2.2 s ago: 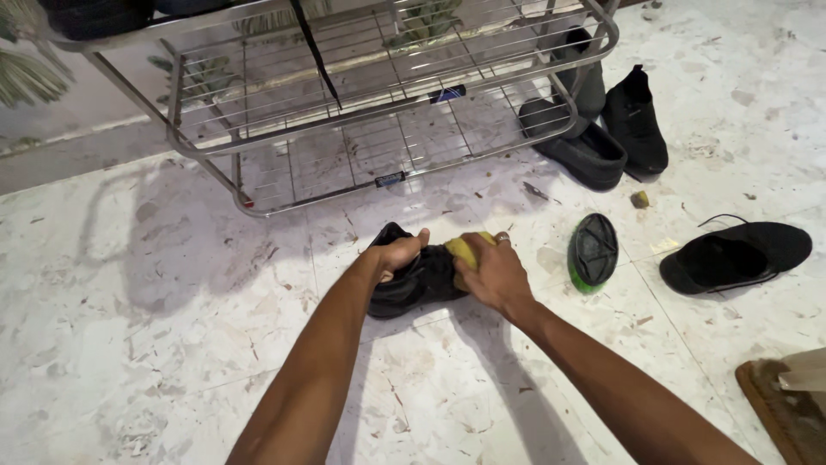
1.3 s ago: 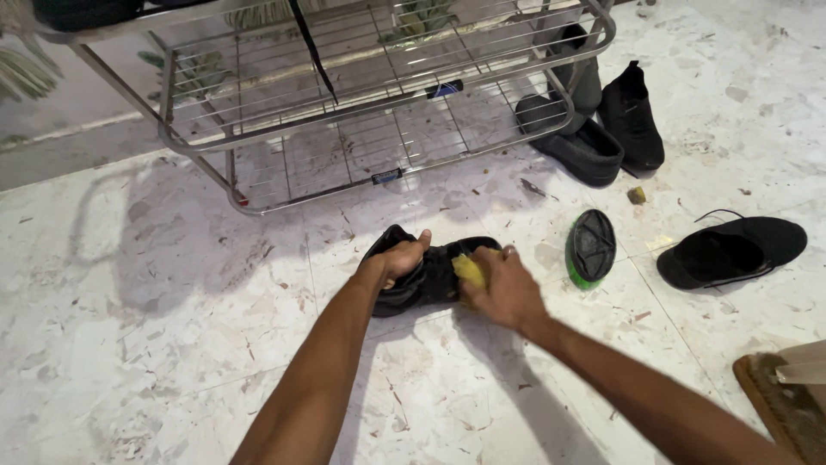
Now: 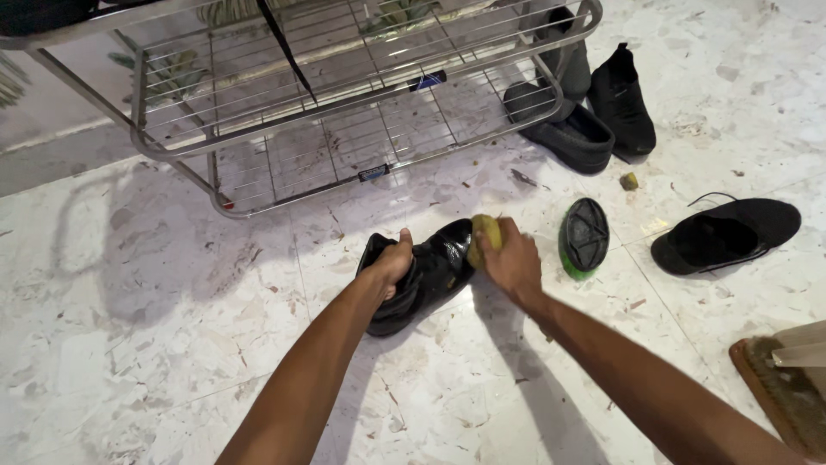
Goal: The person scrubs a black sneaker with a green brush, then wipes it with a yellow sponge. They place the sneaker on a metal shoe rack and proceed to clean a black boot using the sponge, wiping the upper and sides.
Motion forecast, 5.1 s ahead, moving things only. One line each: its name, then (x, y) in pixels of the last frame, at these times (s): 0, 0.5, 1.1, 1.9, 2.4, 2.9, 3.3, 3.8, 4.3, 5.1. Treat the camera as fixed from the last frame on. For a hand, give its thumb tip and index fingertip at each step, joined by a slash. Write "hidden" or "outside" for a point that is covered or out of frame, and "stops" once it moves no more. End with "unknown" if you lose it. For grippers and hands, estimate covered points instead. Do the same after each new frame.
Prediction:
black leather boot: (422, 275) (405, 277) (419, 266) (416, 261) (421, 138) outside outside outside outside outside
yellow sponge: (484, 239) (443, 288) (445, 194) (433, 205) (511, 62) outside outside outside outside outside
left hand: (402, 231)/(415, 260) (394, 227)/(408, 256) (398, 215)/(403, 234) (424, 219)/(416, 228) (441, 91)/(448, 111) outside outside outside outside outside
right hand: (476, 234)/(491, 226) (439, 287)/(448, 268) (437, 205)/(441, 172) (439, 227)/(431, 187) (461, 75)/(454, 33) outside outside outside outside outside

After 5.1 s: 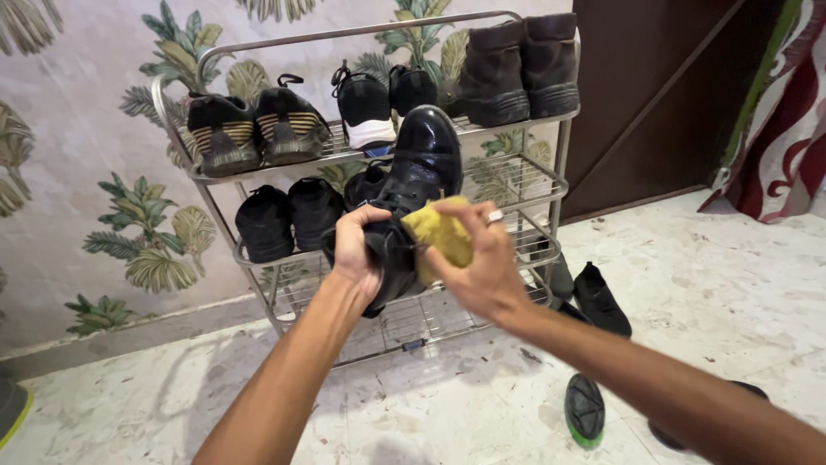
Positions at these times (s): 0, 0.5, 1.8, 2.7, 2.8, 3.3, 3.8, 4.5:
black leather boot: (407, 200) (401, 196) (395, 246) (396, 247) (388, 249) stops
yellow sponge: (440, 235) (427, 219) (457, 197) (494, 216) (458, 225) (448, 211) (496, 199) (481, 210)
left hand: (384, 211)/(417, 213) (362, 193)/(411, 199) (434, 260)/(428, 246) (417, 282)/(411, 267) (419, 288)/(423, 266) (415, 290)/(422, 269) (402, 275)/(402, 257) (395, 291)/(406, 261)
right hand: (431, 250)/(441, 208) (414, 237)/(417, 197) (451, 228)/(427, 188) (483, 245)/(468, 211) (451, 249)/(432, 215) (441, 237)/(421, 203) (481, 225)/(474, 190) (470, 237)/(457, 202)

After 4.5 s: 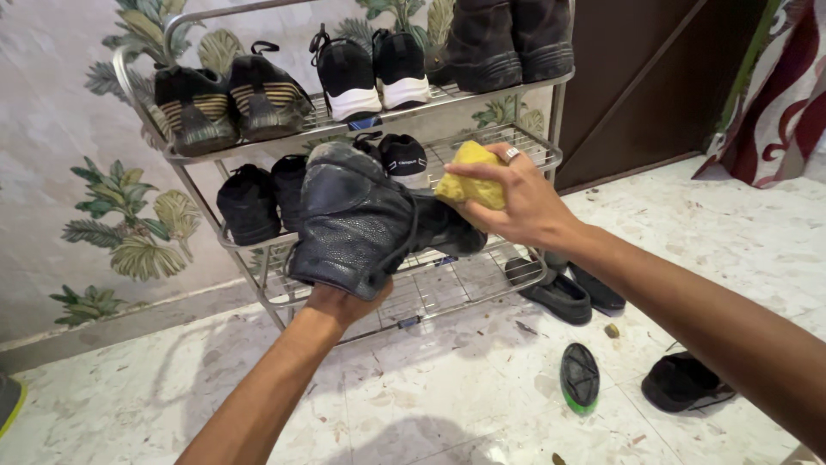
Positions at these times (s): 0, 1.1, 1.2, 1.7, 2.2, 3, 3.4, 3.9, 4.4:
black leather boot: (374, 220) (372, 212) (377, 207) (398, 207) (391, 209) (386, 217) (388, 211) (394, 203) (397, 218)
yellow sponge: (471, 178) (464, 166) (437, 205) (463, 144) (426, 244) (440, 240) (435, 252) (402, 246) (416, 226)
left hand: (385, 267)/(394, 236) (388, 238)/(378, 261) (391, 237)/(390, 232) (405, 214)/(417, 211) (383, 215)/(406, 216) (362, 212)/(393, 212) (363, 211)/(394, 213) (351, 199)/(389, 199) (354, 210)/(389, 209)
right hand: (460, 207)/(446, 171) (442, 180)/(462, 140) (417, 237)/(432, 194) (448, 158)/(459, 117) (407, 262)/(419, 225) (427, 239)/(438, 219) (425, 254)/(435, 226) (392, 243)/(392, 215) (404, 228)/(403, 201)

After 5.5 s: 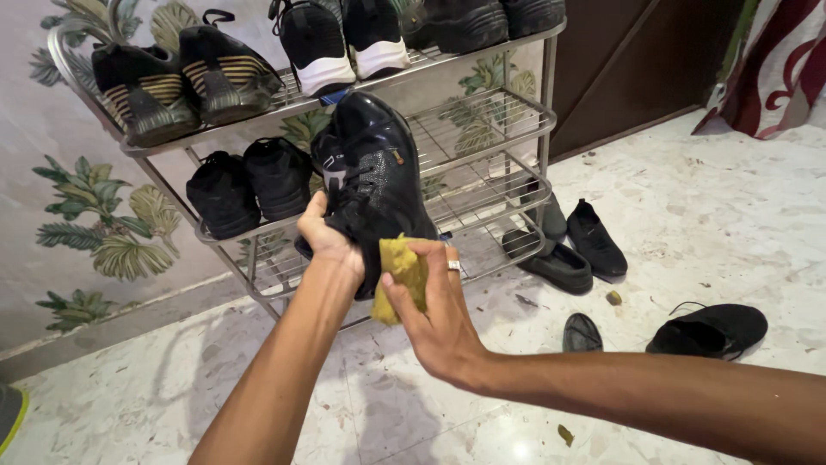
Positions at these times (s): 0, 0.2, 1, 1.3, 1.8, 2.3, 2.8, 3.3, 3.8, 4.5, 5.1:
black leather boot: (374, 194) (370, 193) (372, 198) (365, 204) (376, 218) (375, 204) (385, 216) (427, 255) (424, 247) (373, 261) (377, 269)
yellow sponge: (400, 276) (397, 273) (422, 273) (421, 274) (409, 189) (422, 278) (436, 196) (468, 103) (487, 135) (393, 251) (447, 309)
left hand: (322, 192)/(359, 177) (318, 194)/(355, 178) (319, 198)/(359, 181) (315, 204)/(353, 181) (333, 199)/(377, 186) (321, 201)/(363, 188) (335, 204)/(375, 198) (403, 231)/(440, 241) (423, 246)/(431, 267) (428, 290)/(434, 267) (400, 294)/(404, 269)
right hand: (389, 283)/(406, 253) (391, 275)/(400, 245) (416, 266)/(432, 247) (413, 279)/(421, 250) (399, 215)/(391, 185) (420, 269)/(433, 245) (436, 181)/(445, 169) (461, 92)/(473, 70) (484, 131)/(489, 108) (385, 286)/(358, 257) (452, 344)/(427, 317)

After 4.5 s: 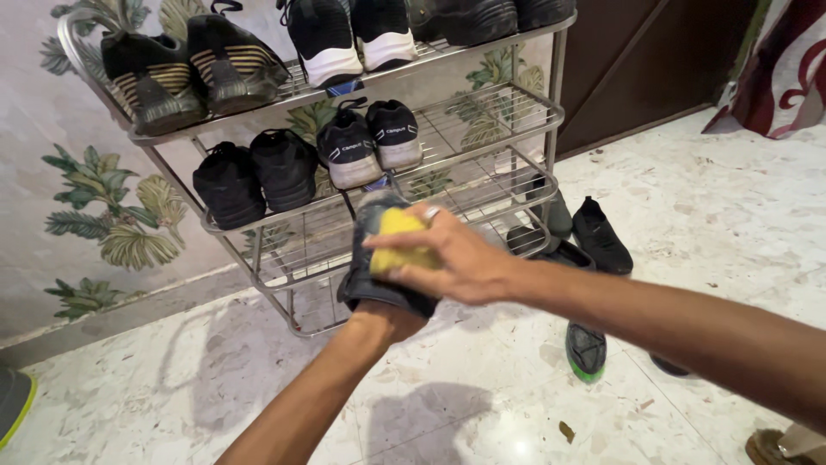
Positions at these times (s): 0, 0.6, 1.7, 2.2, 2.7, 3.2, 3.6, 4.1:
black leather boot: (381, 252) (384, 261) (379, 257) (405, 284) (440, 361) (431, 411) (440, 408) (451, 422)
yellow sponge: (401, 243) (455, 303) (430, 255) (418, 220) (484, 280) (497, 318) (499, 352) (437, 329)
left hand: (435, 283)/(442, 260) (407, 286)/(411, 262) (415, 270)/(416, 252) (408, 299)/(418, 276) (423, 386)/(416, 385) (474, 392)/(461, 386) (465, 344)/(454, 350) (429, 333)/(443, 339)
right hand: (393, 278)/(366, 248) (458, 338)/(434, 310) (420, 284)/(404, 256) (414, 251)/(395, 226) (475, 295)/(467, 269) (492, 308)/(496, 293) (492, 336)/(495, 326) (431, 328)/(438, 309)

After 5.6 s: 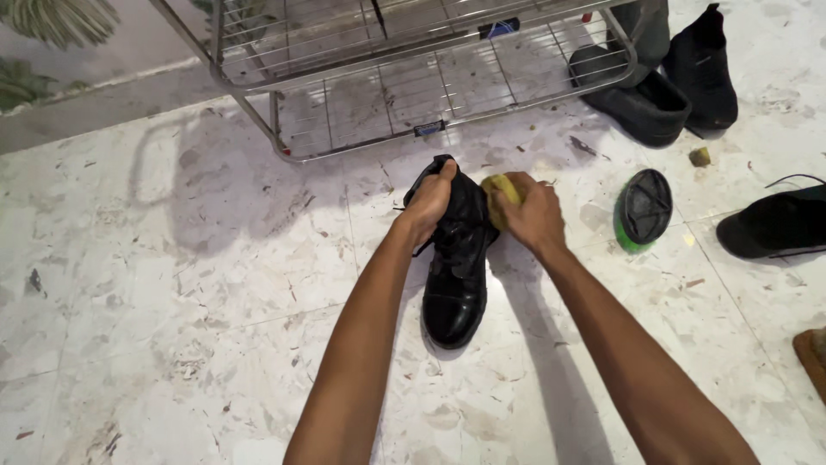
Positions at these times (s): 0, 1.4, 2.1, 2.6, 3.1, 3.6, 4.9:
black leather boot: (454, 252) (453, 274) (450, 273) (443, 279) (444, 271) (452, 296) (473, 221)
yellow sponge: (501, 199) (434, 188) (444, 197) (420, 190) (438, 213) (467, 252) (508, 160)
left hand: (451, 161)/(455, 179) (396, 183)/(419, 199) (425, 221)/(410, 175) (433, 264)/(393, 187) (436, 268)/(394, 195) (431, 265)/(408, 211) (470, 214)/(462, 201)
right hand: (496, 191)/(503, 175) (420, 202)/(422, 177) (440, 191)/(452, 168) (410, 209)/(408, 181) (432, 228)/(434, 196) (461, 273)/(461, 235) (492, 172)/(504, 119)

